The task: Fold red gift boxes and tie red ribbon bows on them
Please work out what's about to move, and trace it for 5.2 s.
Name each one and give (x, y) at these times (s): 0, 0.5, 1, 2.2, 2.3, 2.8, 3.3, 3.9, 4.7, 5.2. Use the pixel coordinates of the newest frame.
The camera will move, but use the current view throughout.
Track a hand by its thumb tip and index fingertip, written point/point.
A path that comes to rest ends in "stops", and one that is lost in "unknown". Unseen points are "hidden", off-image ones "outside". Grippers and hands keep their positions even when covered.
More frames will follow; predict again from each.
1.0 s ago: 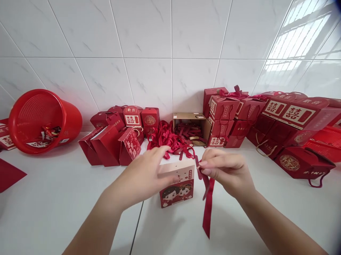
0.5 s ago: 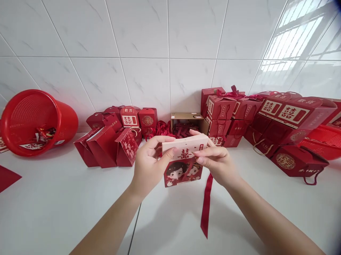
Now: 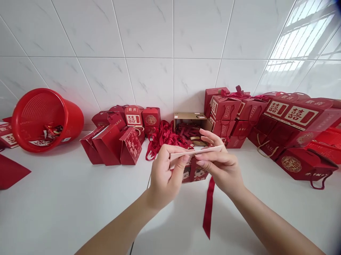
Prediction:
red and cream gift box with cartoon couple: (193, 166) (195, 167) (204, 162) (211, 171) (211, 171) (212, 172) (206, 154) (203, 155) (204, 156) (201, 158)
dark red handle strap: (192, 169) (195, 169) (207, 157) (187, 176) (187, 176) (189, 177) (194, 183) (196, 181) (194, 183) (192, 182)
left hand: (187, 158)/(185, 156) (188, 160)/(188, 158) (195, 162)/(182, 143) (188, 167)/(201, 164) (188, 167)/(201, 163) (188, 168)/(202, 165) (184, 170)/(203, 174) (192, 172)/(194, 156) (184, 170)/(192, 159) (188, 173)/(191, 157)
right hand: (197, 160)/(196, 160) (200, 160)/(200, 160) (208, 152)/(220, 153) (201, 174)/(213, 174) (200, 175)/(213, 174) (200, 174)/(213, 175) (204, 171)/(213, 180) (206, 169)/(212, 177) (202, 170)/(212, 182) (203, 168)/(212, 178)

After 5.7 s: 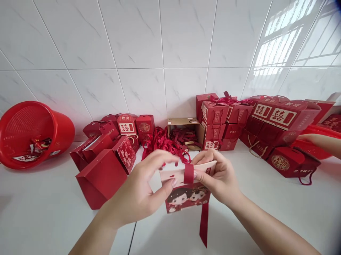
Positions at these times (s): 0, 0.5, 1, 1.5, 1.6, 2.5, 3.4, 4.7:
red and cream gift box with cartoon couple: (186, 188) (175, 137) (209, 97) (228, 75) (222, 89) hidden hidden hidden
dark red handle strap: (189, 174) (137, 131) hidden hidden hidden hidden hidden hidden
left hand: (174, 180)/(180, 163) (154, 143)/(154, 138) (205, 174)/(195, 155) (201, 178)/(189, 156) (200, 178)/(189, 156) (200, 175)/(197, 157) (202, 175)/(201, 161) (209, 189)/(205, 163)
right hand: (189, 174)/(202, 172) (196, 149)/(191, 138) unknown

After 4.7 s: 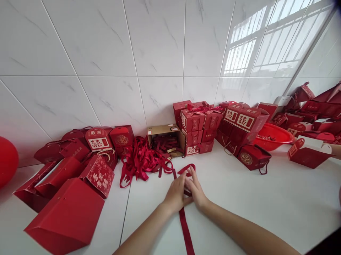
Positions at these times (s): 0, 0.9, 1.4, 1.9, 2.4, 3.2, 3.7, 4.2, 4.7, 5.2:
plain red gift box: (68, 216) (68, 216) (97, 229) (173, 207) (182, 208) (186, 212) stops
gold handle strap: hidden hidden hidden (170, 163) (170, 163) (156, 159) (142, 154) (152, 171) (157, 164) (162, 170)
left hand: (193, 199)/(188, 172) (76, 228)/(8, 238) outside/(85, 233) (169, 215)/(169, 196) (176, 248)/(175, 199) unknown
right hand: (187, 177)/(188, 167) (181, 195)/(177, 185) (188, 186)/(185, 190) unknown

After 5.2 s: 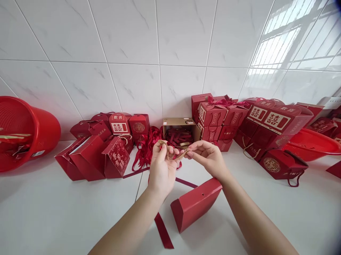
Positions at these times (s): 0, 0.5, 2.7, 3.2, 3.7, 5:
plain red gift box: (196, 204) (196, 204) (196, 204) (197, 199) (193, 173) (209, 166)
gold handle strap: (177, 154) (184, 176) hidden hidden hidden (203, 206)
left hand: (166, 144)/(167, 145) (189, 168)/(192, 160) unknown
right hand: (189, 154)/(190, 149) (202, 164)/(198, 168) unknown

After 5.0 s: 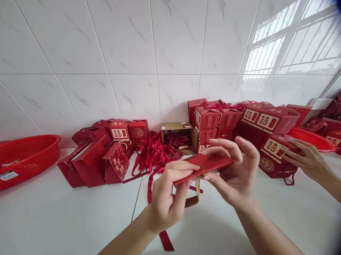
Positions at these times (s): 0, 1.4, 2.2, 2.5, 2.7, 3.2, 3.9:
plain red gift box: (205, 166) (189, 177) (195, 173) (195, 175) (195, 173) (195, 172) (195, 177)
gold handle strap: (195, 196) (167, 208) (177, 200) (177, 203) (178, 203) (186, 204) (181, 169)
left hand: (187, 180)/(195, 175) (152, 182)/(139, 173) (186, 186)/(198, 179) (187, 191)/(199, 185) (186, 196)/(200, 190) (187, 186)/(201, 191) (186, 172)/(187, 164)
right hand: (204, 172)/(224, 150) (197, 195)/(205, 197) (197, 191)/(207, 190) (197, 193)/(207, 191) (197, 193)/(208, 190) (200, 189)/(216, 189) (193, 173)/(207, 172)

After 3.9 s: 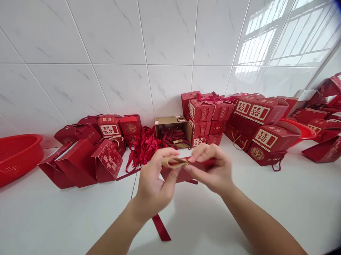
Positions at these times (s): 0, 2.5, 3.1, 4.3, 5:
plain red gift box: (189, 170) (195, 142) (199, 139) stops
gold handle strap: (174, 163) (191, 130) (193, 128) stops
red floral gift box with gold characters: (108, 160) hidden (159, 173) hidden (151, 184)
gold handle strap: (182, 145) (182, 145) (180, 145) (163, 159) (151, 210)
right hand: (186, 165)/(200, 164) (188, 147)/(189, 147) (180, 144)/(181, 143) (174, 161)/(169, 158) (171, 195)/(168, 212)

